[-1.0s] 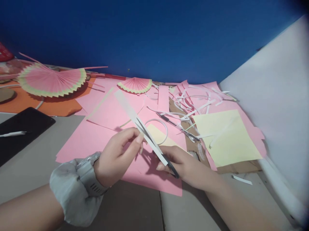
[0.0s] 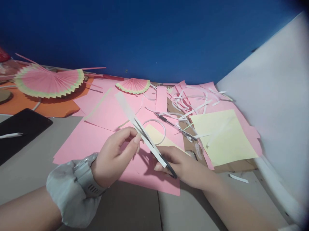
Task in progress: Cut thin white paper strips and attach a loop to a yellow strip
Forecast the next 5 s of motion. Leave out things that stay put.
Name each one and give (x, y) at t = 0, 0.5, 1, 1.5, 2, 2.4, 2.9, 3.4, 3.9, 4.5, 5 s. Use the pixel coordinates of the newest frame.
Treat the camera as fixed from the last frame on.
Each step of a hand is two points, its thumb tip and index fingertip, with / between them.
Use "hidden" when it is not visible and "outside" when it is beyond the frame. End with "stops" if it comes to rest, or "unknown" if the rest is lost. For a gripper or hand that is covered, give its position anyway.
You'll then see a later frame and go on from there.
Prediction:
white paper strip: (140, 129) (142, 131) (143, 133) (142, 133) (143, 135) (145, 136) (145, 136) (144, 136) (144, 136) (145, 137) (148, 142)
left hand: (139, 135)/(140, 147) (141, 136)/(140, 149) (141, 138)/(141, 149) (141, 137)/(141, 149) (142, 138)/(142, 149) (143, 140)/(142, 151) (142, 139)/(142, 150) (142, 138)/(142, 150) (142, 138)/(141, 153) (140, 135)/(139, 149) (142, 139)/(141, 151)
right hand: (151, 167)/(160, 167) (153, 170)/(158, 168) (150, 166)/(158, 168) (150, 165)/(162, 167) (153, 170)/(156, 167) (154, 169)/(158, 167) (150, 167)/(153, 165) (151, 166)/(156, 166) (152, 165)/(160, 167) (151, 171)/(157, 170) (150, 168)/(158, 168)

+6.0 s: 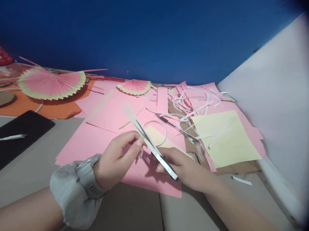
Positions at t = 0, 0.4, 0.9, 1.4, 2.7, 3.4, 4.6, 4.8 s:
white paper strip: (148, 141) (147, 141) (147, 142) (150, 145) (149, 144) (149, 144) (151, 148) (151, 148)

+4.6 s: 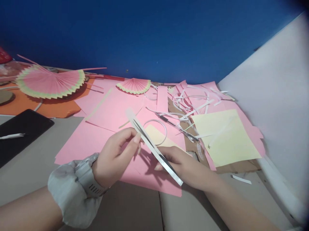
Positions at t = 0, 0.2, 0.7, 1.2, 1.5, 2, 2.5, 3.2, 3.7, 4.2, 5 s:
white paper strip: (151, 146) (151, 146) (151, 147) (151, 146) (153, 149) (155, 151) (153, 151) (152, 150) (156, 154) (161, 159) (160, 159)
left hand: (140, 135)/(140, 149) (139, 134)/(139, 149) (139, 134)/(139, 149) (135, 131)/(135, 144) (136, 132)/(138, 144) (137, 133)/(138, 145) (137, 132)/(138, 145) (137, 132)/(138, 146) (134, 131)/(136, 144) (138, 133)/(139, 147) (139, 133)/(139, 147)

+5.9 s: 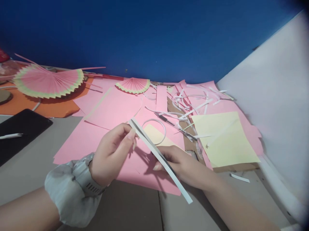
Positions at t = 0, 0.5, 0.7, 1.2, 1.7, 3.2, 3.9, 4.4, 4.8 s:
white paper strip: (160, 158) (163, 163) (164, 165) (164, 165) (164, 165) (169, 171) stops
left hand: (134, 131)/(135, 143) (137, 133)/(136, 147) (138, 133)/(138, 146) (138, 133)/(138, 146) (138, 132)/(138, 146) stops
right hand: (151, 165)/(153, 170) (150, 167)/(156, 168) (150, 167)/(156, 168) (151, 167)/(156, 169) (151, 165)/(152, 167) (149, 166)/(152, 166) (150, 165)/(155, 167) (151, 164)/(158, 166) (150, 165)/(157, 167)

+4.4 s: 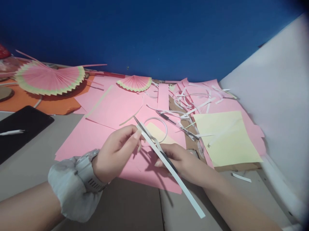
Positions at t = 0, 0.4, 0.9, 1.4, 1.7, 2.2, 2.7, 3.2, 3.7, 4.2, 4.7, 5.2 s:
white paper strip: (169, 167) (169, 170) (170, 171) (171, 172) (173, 178) (172, 168) (173, 181) (172, 182) (174, 182) (180, 179) (181, 180) (187, 181)
left hand: (140, 131)/(141, 145) (140, 131)/(140, 146) (140, 130)/(141, 145) (140, 130)/(141, 145) (142, 133)/(141, 149) (141, 130)/(140, 143) (141, 132)/(139, 146) (143, 135)/(142, 150) (144, 134)/(143, 149) (145, 134)/(146, 149) (145, 134)/(146, 150) (143, 133)/(143, 147)

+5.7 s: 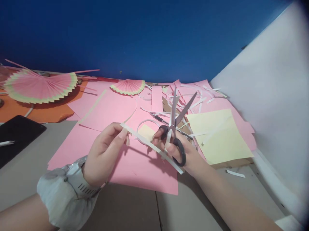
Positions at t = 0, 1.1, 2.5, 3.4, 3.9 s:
black-handled scissors: (173, 126) (171, 142) (172, 127) (170, 141) (186, 144)
white paper strip: (152, 146) (152, 152) (137, 162) (137, 181) (128, 182)
thin white paper strip offcut: (170, 130) (158, 123) (133, 135) (145, 153) (148, 151)
left hand: (126, 130)/(128, 138) (128, 130)/(131, 139) (121, 126)/(131, 144) (129, 129)/(125, 146) (128, 127)/(123, 144)
right hand: (162, 143)/(158, 138) (153, 166)/(160, 157) (159, 143)/(156, 143) (152, 167)/(155, 159) (157, 165)/(163, 160)

